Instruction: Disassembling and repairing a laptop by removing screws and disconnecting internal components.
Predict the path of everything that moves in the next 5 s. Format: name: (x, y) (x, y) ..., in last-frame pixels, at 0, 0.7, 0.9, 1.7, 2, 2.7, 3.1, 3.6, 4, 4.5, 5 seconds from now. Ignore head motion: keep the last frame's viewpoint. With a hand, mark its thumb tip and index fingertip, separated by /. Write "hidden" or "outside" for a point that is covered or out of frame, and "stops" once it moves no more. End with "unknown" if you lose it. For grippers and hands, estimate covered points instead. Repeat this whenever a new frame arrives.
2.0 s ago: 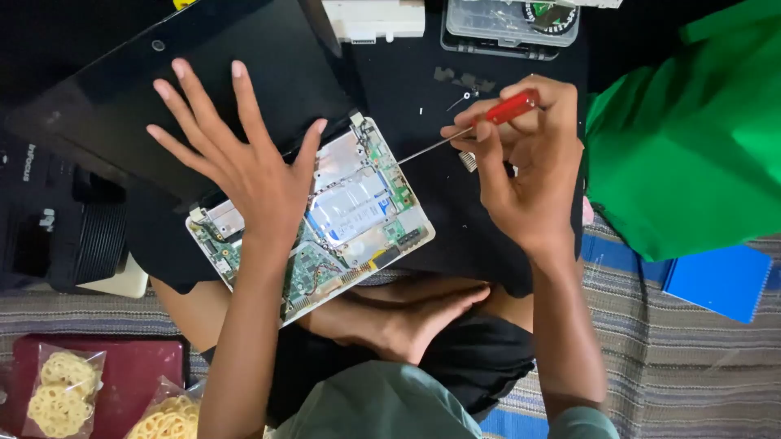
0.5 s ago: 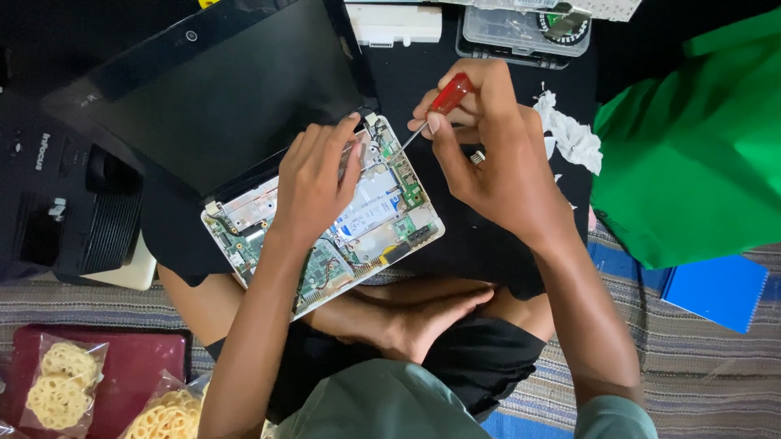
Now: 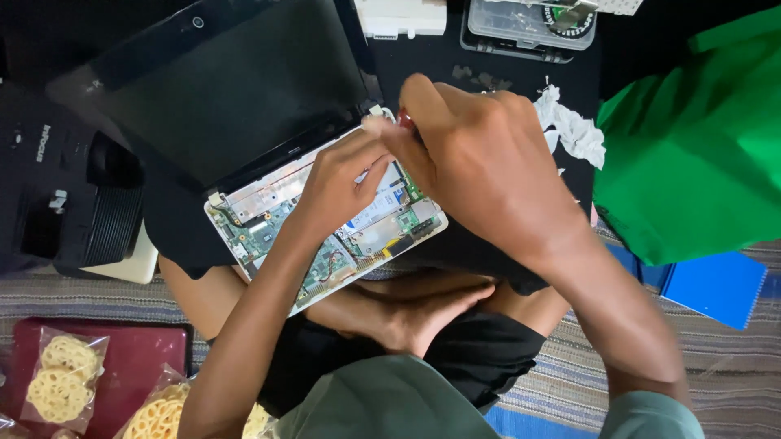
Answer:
red-handled screwdriver: (404, 123) (406, 107) (407, 102) (395, 95) (390, 101) (432, 107) (400, 86) (386, 81) (432, 68) (428, 64) (434, 78)
left hand: (388, 154)/(404, 144) (389, 155)/(393, 160) (386, 154)/(390, 159) (388, 158)/(390, 160) (394, 157)/(393, 159) (401, 153)/(401, 151) (398, 140)/(402, 136) (397, 144)/(396, 142) (401, 149)/(397, 133) (393, 146)/(392, 141) (392, 145)/(387, 150)
right hand: (387, 123)/(432, 134) (390, 117)/(415, 106) (380, 99)/(409, 102) (387, 106)/(369, 46) (360, 108)/(380, 93) (403, 118)/(440, 102) (424, 86)/(417, 71) (397, 72)/(377, 50) (407, 72)/(415, 39) (412, 81)/(428, 43) (415, 64)/(428, 51)

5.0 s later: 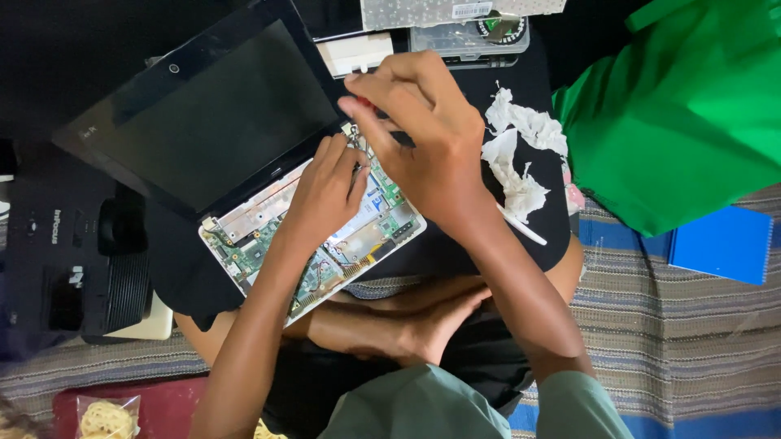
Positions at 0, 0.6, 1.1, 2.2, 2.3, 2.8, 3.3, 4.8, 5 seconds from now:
red-handled screwdriver: (364, 105) (391, 98) (422, 114) (379, 108) (362, 111) (345, 111) (321, 141) (414, 167) (424, 141)
left hand: (363, 166)/(359, 172) (364, 168)/(360, 170) (362, 171)/(363, 167) (363, 170)/(362, 169) (363, 171)/(360, 169) (367, 164)/(358, 171) (365, 172)/(369, 135) (363, 160)/(365, 160) (347, 149)/(352, 141)
right hand: (347, 97)/(352, 85) (379, 98)/(393, 62) (442, 81)/(457, 66) (390, 117)/(348, 115) (381, 121)/(338, 130) (341, 125)/(328, 93) (306, 135)/(286, 122) (374, 158)/(368, 170) (396, 145)/(386, 152)

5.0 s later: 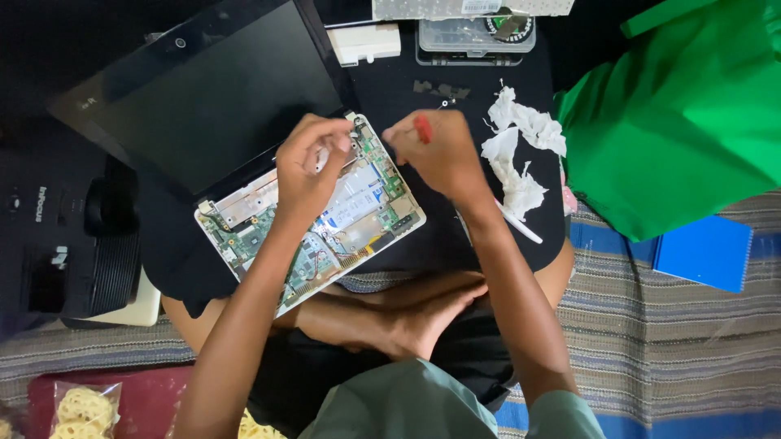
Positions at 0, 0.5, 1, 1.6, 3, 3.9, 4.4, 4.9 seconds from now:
red-handled screwdriver: (426, 134) (456, 112) (442, 131) (464, 154) stops
left hand: (350, 137)/(356, 129) (330, 150)/(331, 123) (346, 156)/(350, 143) (266, 122)/(257, 101) (201, 35)/(128, 82) (211, 38)/(141, 52) (211, 30)/(137, 53) (245, 45)/(157, 65)
right hand: (398, 137)/(388, 143) (450, 111)/(453, 123) (424, 133)/(437, 108) (355, 137)/(355, 126) (353, 147)/(365, 125) stops

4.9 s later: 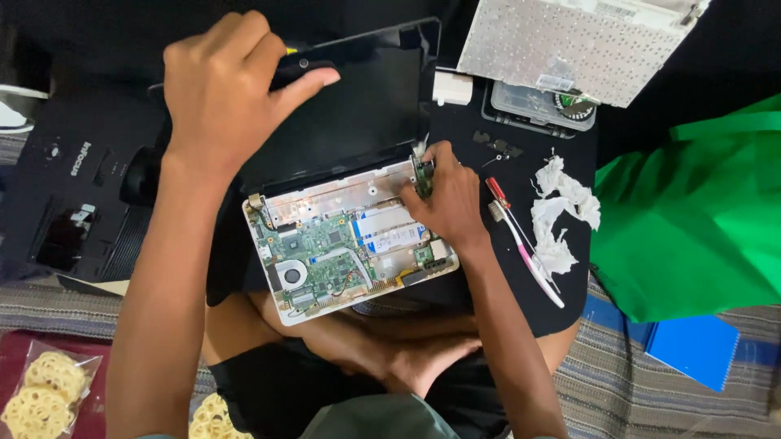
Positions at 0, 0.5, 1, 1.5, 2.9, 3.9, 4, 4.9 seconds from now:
red-handled screwdriver: (510, 212) (510, 212) (510, 212) (510, 212) (510, 212) (510, 212) (510, 212) (503, 194)
left hand: (346, 74)/(263, 73) (346, 86)/(272, 79) (335, 80)/(258, 80) (336, 100)/(313, 45) (406, 205)/(421, 191) (395, 192)/(397, 184) (396, 194)/(399, 186) (393, 192)/(392, 196)
right hand: (410, 181)/(428, 166) (409, 180)/(433, 155) (421, 172)/(423, 189) (420, 176)/(422, 166) (468, 165)/(468, 164) (398, 184)/(394, 184) (400, 185)/(395, 185) (487, 189)/(503, 171)

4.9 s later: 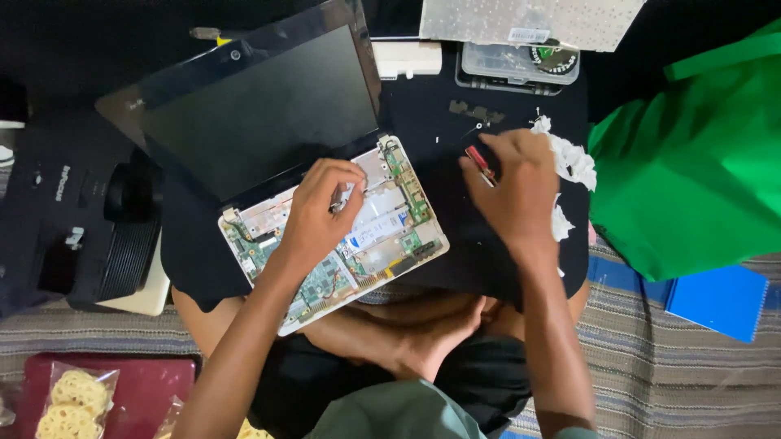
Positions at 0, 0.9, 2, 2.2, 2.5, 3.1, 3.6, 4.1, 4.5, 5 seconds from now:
red-handled screwdriver: (483, 167) (493, 97) (520, 103) (524, 103) (520, 107) (490, 116) stops
left hand: (363, 181)/(361, 186) (375, 184)/(377, 178) (389, 171)/(394, 163) (387, 172)/(394, 162) (390, 172)/(393, 160) (388, 171)/(388, 164) stops
right hand: (467, 164)/(481, 143) (518, 85)/(533, 85) (548, 92)/(564, 87) (556, 92)/(568, 87) (548, 96)/(562, 90) (514, 113)/(531, 101) (515, 112)/(531, 102) (517, 106)/(532, 96) stops

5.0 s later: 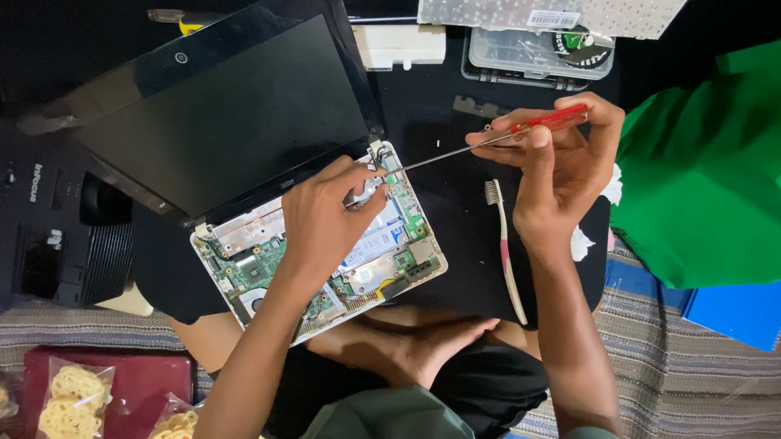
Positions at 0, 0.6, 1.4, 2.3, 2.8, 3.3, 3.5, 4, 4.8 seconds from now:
left hand: (382, 182)/(380, 182) (382, 182)/(373, 189) (384, 183)/(371, 192) (383, 183)/(365, 192) (384, 183)/(369, 192) (381, 182)/(367, 192) (379, 180)/(371, 192) (377, 182)/(370, 189) (377, 182)/(374, 186)
right hand: (538, 126)/(561, 113) (535, 128)/(558, 115) (533, 132)/(555, 118) (537, 134)/(555, 122) (542, 137)/(553, 124) (572, 127)/(557, 116) (575, 133)/(557, 116) (549, 123)/(555, 114) (540, 125)/(547, 110)

